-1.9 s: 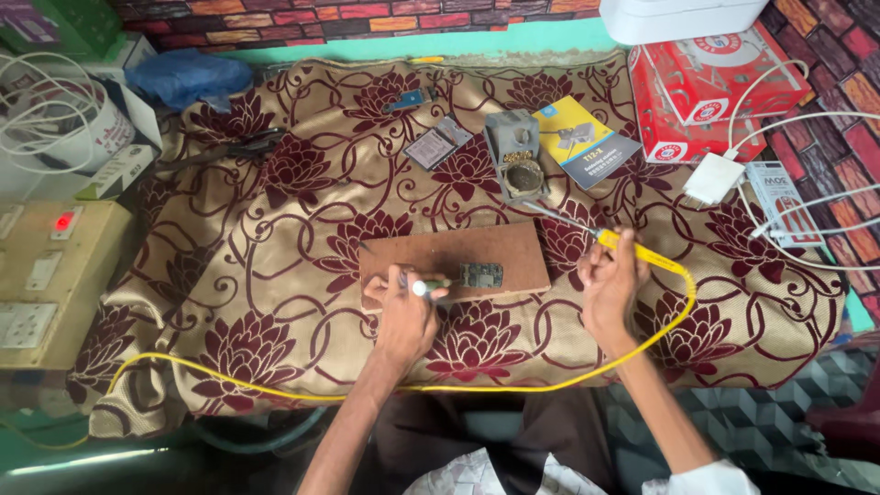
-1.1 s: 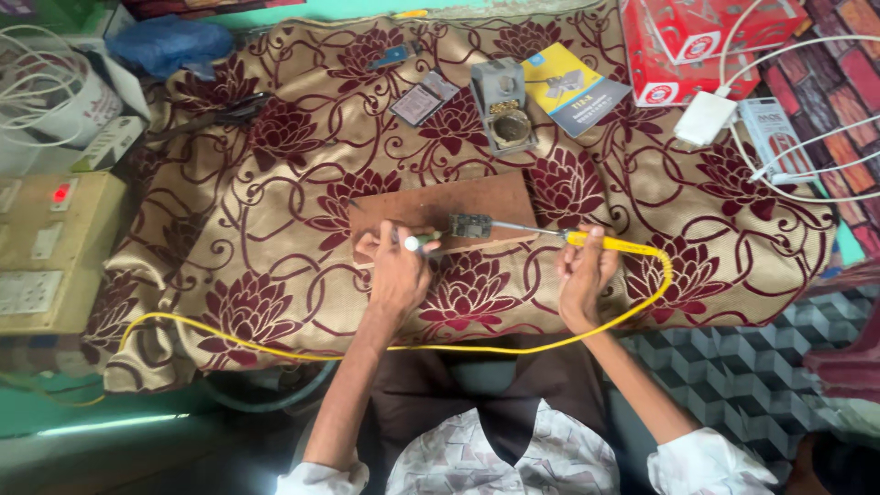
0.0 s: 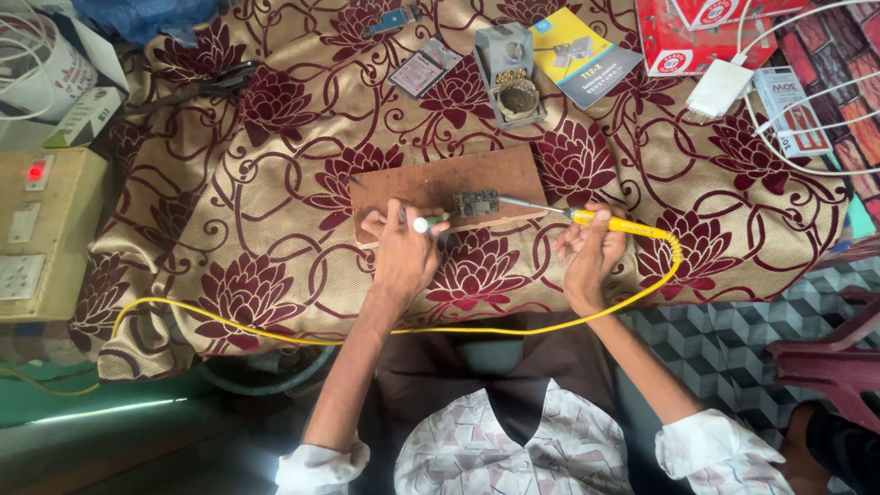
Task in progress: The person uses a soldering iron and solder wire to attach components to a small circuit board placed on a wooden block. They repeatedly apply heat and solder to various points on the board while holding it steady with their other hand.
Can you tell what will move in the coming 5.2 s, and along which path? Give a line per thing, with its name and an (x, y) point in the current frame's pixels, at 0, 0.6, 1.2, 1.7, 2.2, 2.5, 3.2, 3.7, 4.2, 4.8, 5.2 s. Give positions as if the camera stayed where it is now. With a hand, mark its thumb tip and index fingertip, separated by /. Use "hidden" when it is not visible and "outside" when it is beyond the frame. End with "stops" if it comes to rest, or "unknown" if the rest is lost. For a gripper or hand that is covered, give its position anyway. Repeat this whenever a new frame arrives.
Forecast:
yellow soldering iron: (587, 219) (587, 218) (584, 213) (580, 215) (575, 221) (586, 227) (580, 229) (575, 232) (563, 198) (596, 195) (600, 217)
green and white precision screwdriver: (433, 226) (433, 222) (429, 219) (413, 205) (411, 208) (411, 213) stops
left hand: (431, 233)/(440, 217) (431, 230)/(439, 216) (429, 224)/(432, 215) (410, 206)/(417, 199) (404, 217)/(418, 203) (413, 223)/(417, 212) (413, 228)/(419, 222) stops
right hand: (607, 202)/(590, 199) (605, 202)/(585, 202) (598, 195)/(581, 195) (591, 198)/(575, 196) (586, 207)/(570, 206) (602, 213)/(586, 210) (594, 216)/(576, 212) (584, 219)/(571, 219) (559, 184)/(564, 204) (612, 175)/(596, 185) (620, 199)/(594, 208)

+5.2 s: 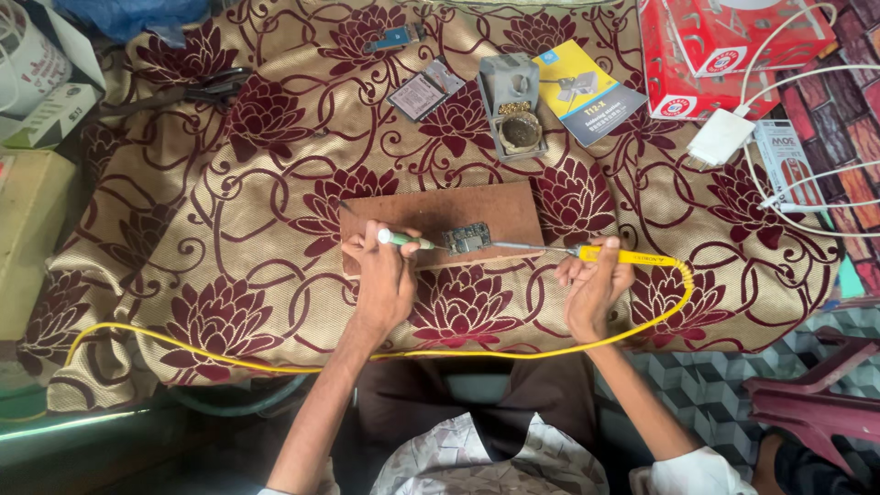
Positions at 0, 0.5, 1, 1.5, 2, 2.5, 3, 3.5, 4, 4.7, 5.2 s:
yellow soldering iron: (594, 254) (586, 255) (577, 262) (584, 252) (575, 255) stops
green and white precision screwdriver: (406, 239) (404, 242) (391, 248) stops
left hand: (404, 252)/(413, 245) (401, 258)/(409, 247) (393, 262)/(400, 252) (398, 253)/(403, 236) (391, 249)/(399, 237) stops
right hand: (616, 238)/(588, 244) (601, 241)/(581, 249) (586, 244)/(574, 254) (605, 237)/(585, 239) (594, 235)/(573, 240) stops

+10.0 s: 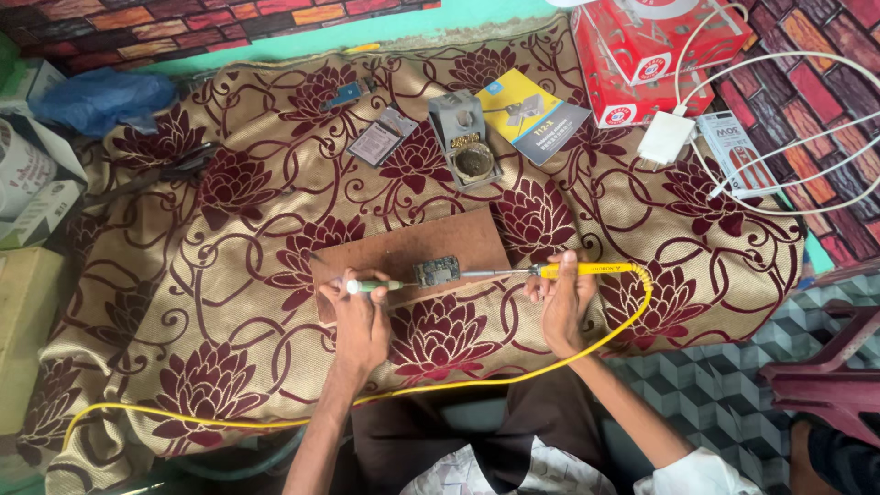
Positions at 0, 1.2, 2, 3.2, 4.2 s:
yellow soldering iron: (553, 271) (545, 185) (530, 188) (554, 263) (550, 269)
right hand: (570, 251)/(552, 259) (543, 181)/(540, 160) (523, 185)/(520, 163) (563, 245)/(548, 257) (559, 254)/(546, 264)

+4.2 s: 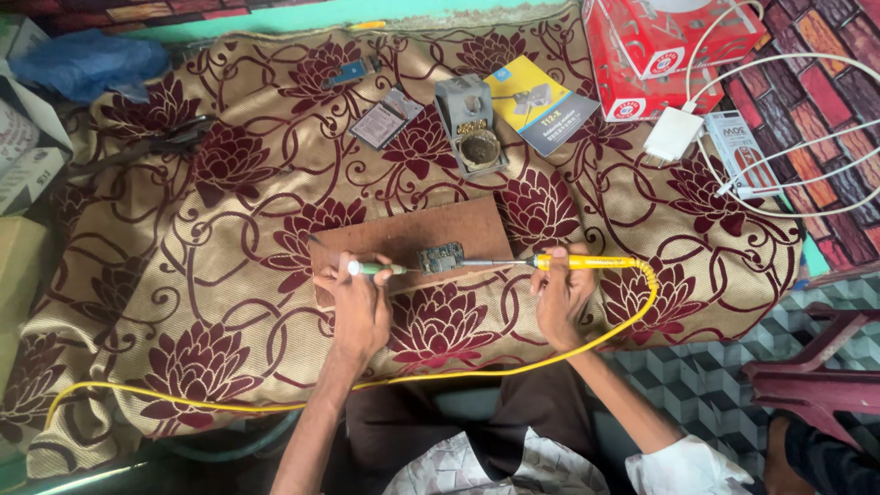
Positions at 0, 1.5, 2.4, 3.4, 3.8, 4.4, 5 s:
yellow soldering iron: (549, 261) (497, 226) (541, 248) (529, 262) (520, 263) (480, 187) (484, 205)
right hand: (559, 247)/(545, 256) (472, 222)/(497, 237) (551, 230)/(538, 238) (537, 247)/(531, 246) (527, 248)/(527, 248) (457, 189)/(467, 186) (459, 203)/(475, 202)

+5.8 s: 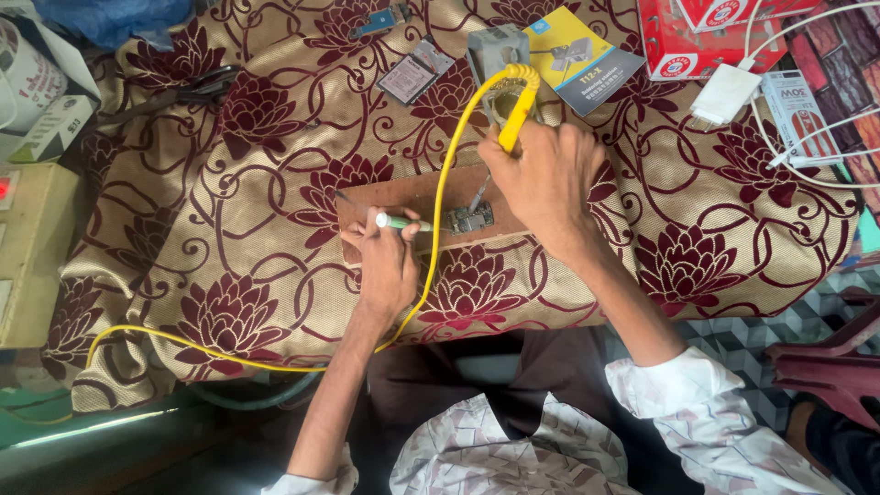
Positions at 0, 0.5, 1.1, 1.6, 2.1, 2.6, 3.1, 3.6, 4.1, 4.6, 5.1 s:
yellow soldering iron: (509, 138) (552, 186) (543, 185) (514, 162) (522, 154) (565, 213) (554, 205) (527, 188) (607, 162) (566, 143) (558, 142)
right hand: (489, 135)/(512, 142) (563, 166)/(563, 187) (548, 165)/(550, 196) (492, 160)/(520, 167) (503, 168)/(510, 162) (584, 193)/(572, 228) (565, 185)/(561, 215) (514, 184)/(526, 188) (610, 161)/(603, 163) (562, 149)/(570, 142) (551, 148)/(559, 142)

